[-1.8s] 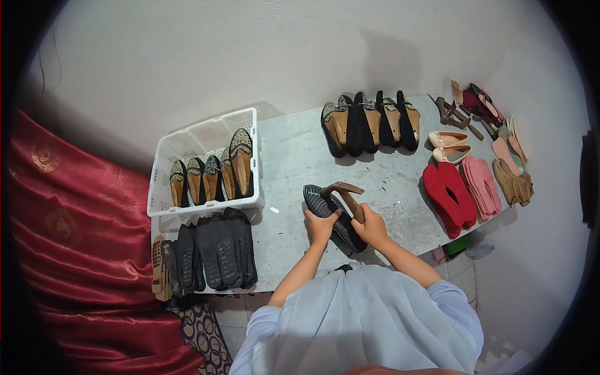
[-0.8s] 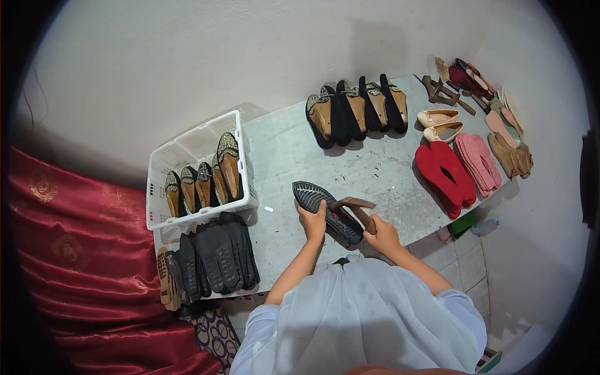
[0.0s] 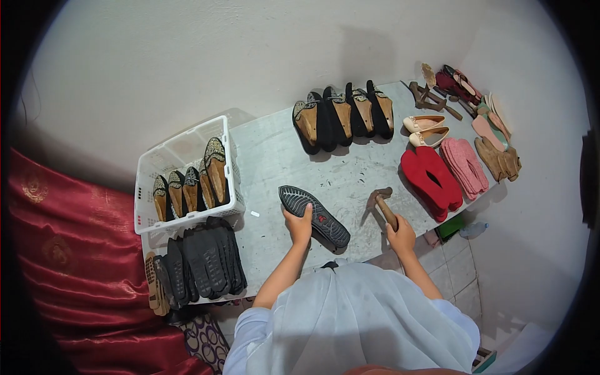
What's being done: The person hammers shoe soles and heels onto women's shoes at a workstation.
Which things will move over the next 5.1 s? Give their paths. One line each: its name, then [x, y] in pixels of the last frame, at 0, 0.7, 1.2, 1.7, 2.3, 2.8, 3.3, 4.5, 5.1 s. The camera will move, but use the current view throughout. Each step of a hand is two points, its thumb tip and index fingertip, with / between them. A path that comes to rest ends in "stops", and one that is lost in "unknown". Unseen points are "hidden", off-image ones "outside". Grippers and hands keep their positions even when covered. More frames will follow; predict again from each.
wooden-handled cobbler's hammer: [384, 207] [380, 212] [380, 219] stops
black patterned loafer with sole on wooden last: [315, 217] [314, 218] [304, 215] [317, 209] [245, 239] [172, 210] [183, 178] [197, 179] [197, 179]
left hand: [309, 205]/[283, 204] [309, 206]/[284, 205] [302, 210]/[289, 206] [285, 240]/[288, 236] [215, 239]/[224, 225] [149, 200]/[155, 195] [173, 160]/[180, 160] [179, 161]/[188, 165] [169, 214]/[170, 206]
right hand: [389, 225]/[396, 216] [385, 230]/[392, 220] [317, 245]/[309, 211] [324, 226]/[319, 196] [269, 249]/[249, 249] [185, 227]/[194, 210] [189, 199]/[199, 187] [211, 202]/[212, 194] [232, 227]/[231, 222]

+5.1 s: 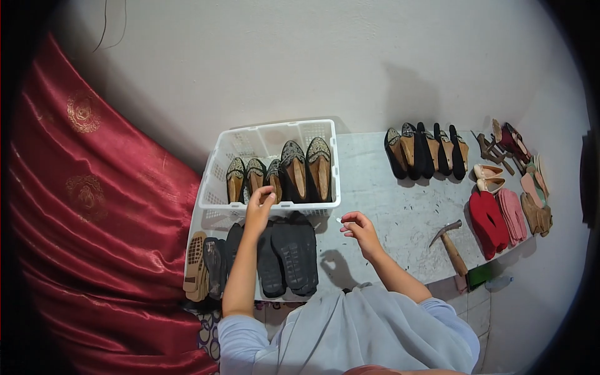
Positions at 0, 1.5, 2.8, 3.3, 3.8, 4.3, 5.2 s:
black patterned loafer on wooden last: [412, 150] [411, 147] [424, 207] [444, 216] [464, 223] [458, 218] [428, 205]
black rubber sole: [293, 257] [293, 257] [282, 257] [401, 230] [438, 226] [439, 224] [429, 208]
left hand: [272, 194]/[272, 188] [365, 247]/[362, 243] [268, 246]/[261, 230] [382, 198]/[390, 183] [417, 198]/[422, 176] [419, 198]/[410, 174] [431, 187]/[404, 155]
right hand: [346, 223]/[343, 219] [408, 165]/[412, 149] [464, 208]/[457, 197] [474, 237]/[477, 223] [499, 242]/[496, 228] [492, 231]/[487, 220] [433, 202]/[418, 208]

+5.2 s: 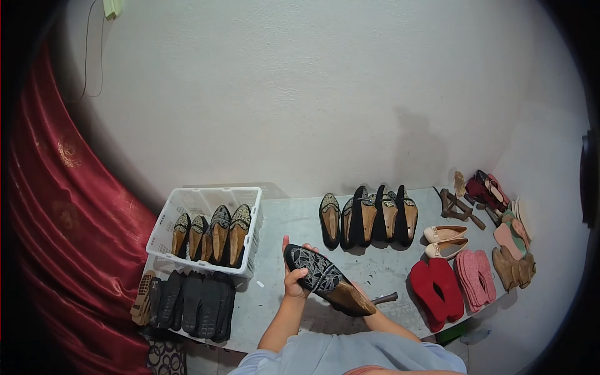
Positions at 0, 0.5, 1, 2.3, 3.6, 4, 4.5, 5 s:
wooden-handled cobbler's hammer: [382, 300] [382, 300] [382, 300] [382, 300] [382, 300] [382, 300] [377, 320] [400, 305]
black patterned loafer on wooden last: [330, 283] [319, 290] [318, 307] [323, 313] [323, 322] stops
black rubber sole: [325, 288] [317, 296] [319, 293] [321, 305] [322, 315] stops
left hand: [305, 272]/[287, 236] [284, 278]/[270, 249] [272, 277]/[289, 281] [301, 319]/[285, 296] [292, 313]/[287, 303] [297, 313]/[286, 301] [298, 315]/[284, 303] [299, 318]/[280, 303]
right hand: [344, 279]/[330, 282] [367, 290]/[336, 297] [346, 317]/[338, 299] [350, 318]/[354, 297] [352, 326]/[353, 303] [355, 324]/[362, 300] [378, 336]/[390, 329] [390, 323]/[394, 321]

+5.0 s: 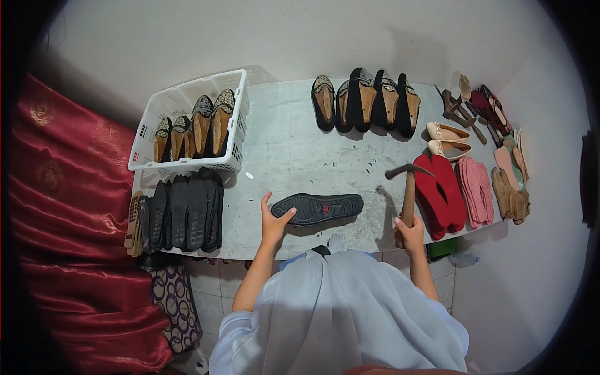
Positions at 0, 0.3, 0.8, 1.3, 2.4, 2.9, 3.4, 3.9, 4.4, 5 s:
wooden-handled cobbler's hammer: [410, 195] [394, 203] [380, 218] [384, 211] [373, 206] [376, 202] [386, 211] [385, 221] [375, 222] [358, 222]
left hand: [293, 210]/[271, 194] [294, 206]/[276, 191] [292, 207]/[280, 191] [332, 219]/[328, 195] [333, 216]/[327, 194] [332, 215]/[327, 194] [333, 215]/[327, 193] [333, 214]/[327, 193] [299, 201]/[281, 184] [293, 206]/[291, 202]
right hand: [395, 220]/[398, 218] [385, 225]/[389, 216] [373, 233]/[379, 231] [375, 230]/[380, 230] [366, 222]/[374, 218] [371, 222]/[382, 202] [378, 232]/[388, 213] [376, 240]/[384, 226] [370, 242]/[380, 228] [355, 241]/[365, 233]

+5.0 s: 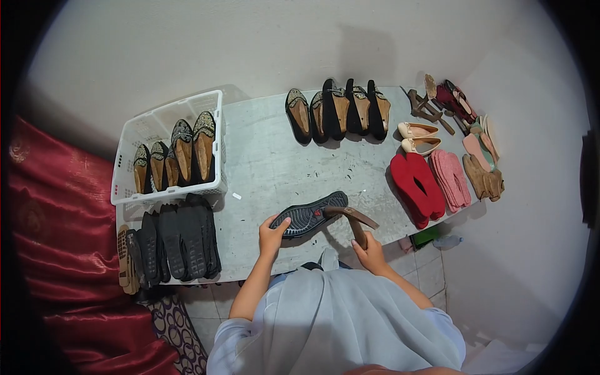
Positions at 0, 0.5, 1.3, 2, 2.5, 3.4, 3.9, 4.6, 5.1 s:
wooden-handled cobbler's hammer: [356, 226] [354, 222] [353, 211] [346, 239] [327, 245] [336, 221] [334, 238] [340, 199] [338, 196]
left hand: [287, 220]/[283, 217] [288, 218]/[283, 214] [287, 217]/[282, 215] [289, 218]/[282, 215] [289, 217]/[282, 215] [290, 216]/[284, 212] [288, 213]/[285, 211] [290, 206]/[288, 200] [297, 213]/[286, 202]
right hand: [352, 243]/[359, 234] [350, 241]/[358, 239] [346, 229]/[353, 230] [340, 255]/[348, 251] [326, 261]/[333, 253] [331, 239]/[339, 235] [329, 255]/[336, 249] [336, 220]/[345, 212] [336, 219]/[344, 209]

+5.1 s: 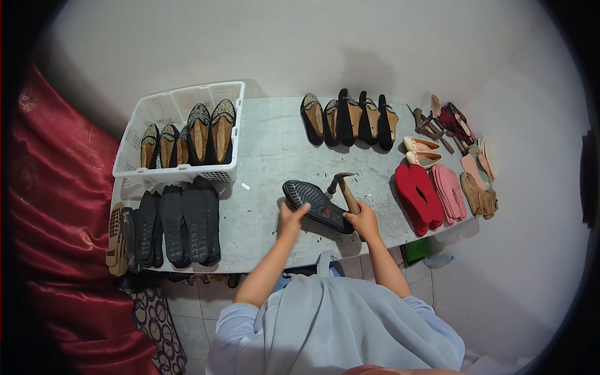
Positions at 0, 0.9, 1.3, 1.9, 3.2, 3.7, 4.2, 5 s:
wooden-handled cobbler's hammer: [348, 194] [346, 219] [338, 204] [327, 219] [324, 186] [338, 206] [356, 212] [349, 212]
black patterned loafer on wooden last: [318, 211] [307, 220] [308, 219] [307, 218] [309, 217] [310, 218] [305, 221] [306, 225]
black rubber sole: [319, 206] [308, 217] [310, 216] [308, 215] [310, 214] [311, 215] [306, 218] [308, 219]
left hand: [308, 205]/[297, 196] [311, 217]/[290, 203] [313, 216]/[293, 204] [313, 216]/[291, 206] [314, 214]/[294, 206] [314, 215]/[296, 206] [309, 217]/[290, 207] [269, 193]/[275, 194]
right hand: [345, 215]/[352, 207] [342, 238]/[348, 233] [336, 226]/[341, 223] [331, 236]/[333, 226] [328, 207]/[333, 203] [341, 225]/[346, 219] [347, 233]/[355, 231] [340, 233]/[350, 228]

